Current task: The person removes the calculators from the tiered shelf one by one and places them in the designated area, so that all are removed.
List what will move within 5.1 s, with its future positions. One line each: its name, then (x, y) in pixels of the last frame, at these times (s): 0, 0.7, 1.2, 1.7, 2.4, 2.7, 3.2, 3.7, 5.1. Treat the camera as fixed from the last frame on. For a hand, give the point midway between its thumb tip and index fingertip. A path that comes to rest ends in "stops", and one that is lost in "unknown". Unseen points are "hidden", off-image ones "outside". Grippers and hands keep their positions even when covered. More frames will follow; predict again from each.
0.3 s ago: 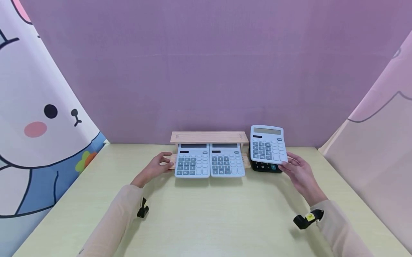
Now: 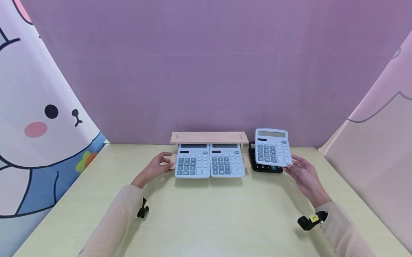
light blue calculator: (273, 148) (286, 153) (293, 155) (298, 156) stops
right hand: (287, 161) (300, 167) (308, 168) (313, 168) stops

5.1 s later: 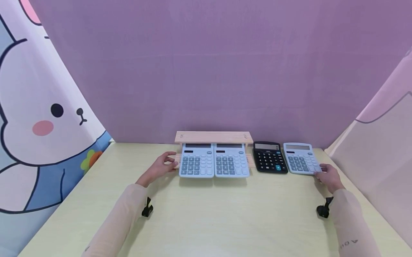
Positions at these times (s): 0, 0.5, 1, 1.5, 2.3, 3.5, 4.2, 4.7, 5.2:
right hand: (318, 170) (319, 171) (319, 172) (319, 172) (314, 167) (288, 171) (270, 174) (257, 176) (250, 173)

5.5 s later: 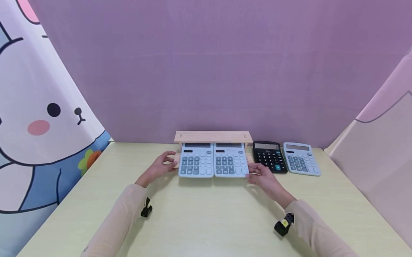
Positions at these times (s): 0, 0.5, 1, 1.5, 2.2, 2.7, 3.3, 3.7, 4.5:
light blue calculator: (231, 160) (231, 160) (231, 160) (232, 162) (232, 163) (235, 163) (244, 164) (253, 167) (271, 171)
right hand: (247, 172) (246, 171) (246, 171) (247, 173) (248, 176) (251, 176) (260, 178) (269, 181) (288, 187)

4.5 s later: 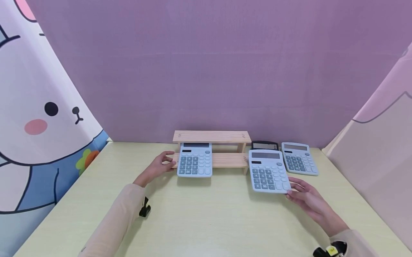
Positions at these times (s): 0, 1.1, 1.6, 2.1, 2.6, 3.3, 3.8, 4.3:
light blue calculator: (269, 171) (277, 180) stops
right hand: (287, 186) (296, 194) stops

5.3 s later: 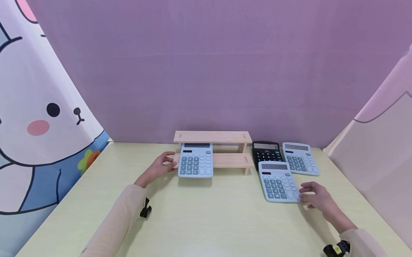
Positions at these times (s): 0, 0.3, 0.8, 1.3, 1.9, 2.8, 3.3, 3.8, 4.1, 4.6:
right hand: (300, 191) (296, 188) (279, 184) (261, 182) (235, 179) (213, 173) stops

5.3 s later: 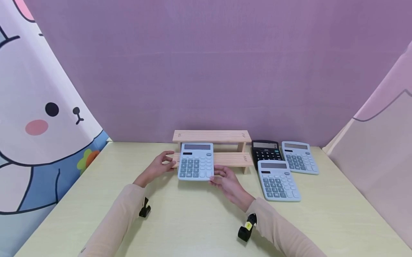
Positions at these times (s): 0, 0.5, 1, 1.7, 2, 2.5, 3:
light blue calculator: (196, 161) (197, 162) (197, 164) (202, 163) (207, 164) (219, 164) (232, 165)
right hand: (210, 174) (211, 175) (212, 176) (218, 176) (223, 177) (235, 178) (248, 180)

